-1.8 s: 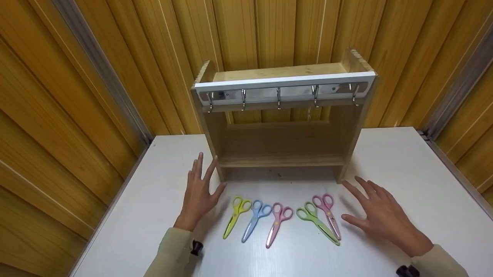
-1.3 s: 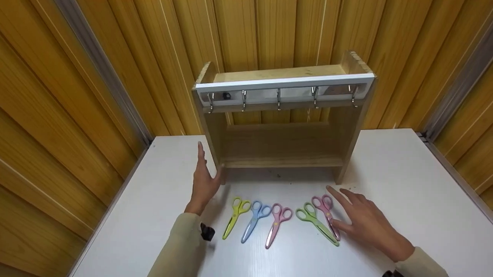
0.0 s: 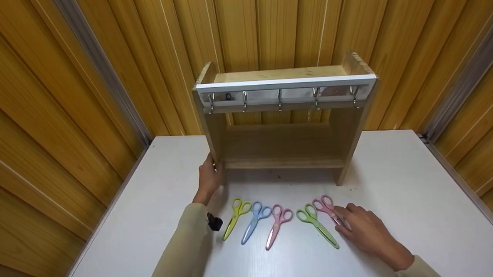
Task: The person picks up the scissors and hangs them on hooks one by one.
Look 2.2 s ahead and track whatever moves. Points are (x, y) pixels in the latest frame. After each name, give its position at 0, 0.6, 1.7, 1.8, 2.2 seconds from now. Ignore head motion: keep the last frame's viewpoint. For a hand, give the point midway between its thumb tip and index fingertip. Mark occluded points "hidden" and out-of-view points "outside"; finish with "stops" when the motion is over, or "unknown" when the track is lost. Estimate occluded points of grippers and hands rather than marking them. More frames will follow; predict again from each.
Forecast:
pink scissors: (330, 212) (333, 210) (337, 206) (337, 204) (343, 187)
right hand: (340, 222) (350, 224) (354, 215) (356, 212) (363, 195)

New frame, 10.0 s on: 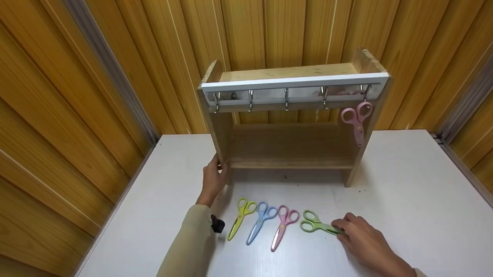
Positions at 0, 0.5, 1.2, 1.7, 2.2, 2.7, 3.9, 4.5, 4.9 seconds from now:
green scissors: (322, 226) (322, 226) (321, 226) (322, 227) (321, 228) (321, 226) (331, 165) (329, 133) (326, 127)
right hand: (340, 237) (340, 237) (340, 238) (340, 238) (341, 239) (341, 235) (351, 173) (344, 150) (337, 146)

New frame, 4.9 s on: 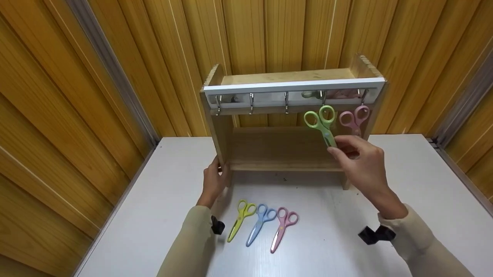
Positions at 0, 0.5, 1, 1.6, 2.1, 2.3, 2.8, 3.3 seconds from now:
right hand: (336, 148) (329, 146) (328, 146) (328, 149) (328, 150) stops

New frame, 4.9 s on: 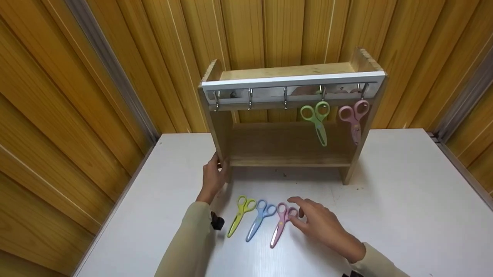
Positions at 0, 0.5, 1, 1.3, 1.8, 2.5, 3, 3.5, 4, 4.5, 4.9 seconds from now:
pink scissors: (282, 222) (281, 222) (282, 222) (286, 222) (294, 221) (300, 218) (304, 218) stops
right hand: (292, 212) (278, 231) (282, 236) (284, 238) (293, 237) (310, 228) (321, 231) stops

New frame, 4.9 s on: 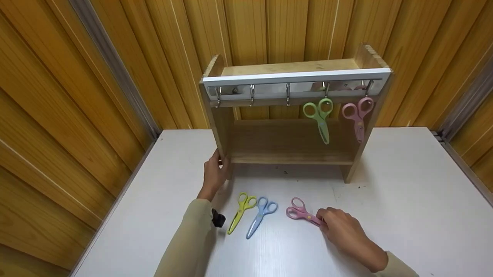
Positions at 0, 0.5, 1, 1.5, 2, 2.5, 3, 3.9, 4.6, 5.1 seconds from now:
pink scissors: (307, 215) (306, 215) (309, 198) (301, 170) (295, 138) (289, 126) (289, 123) stops
right hand: (324, 227) (324, 227) (327, 208) (318, 180) (308, 154) (299, 144) (297, 140) (296, 142) stops

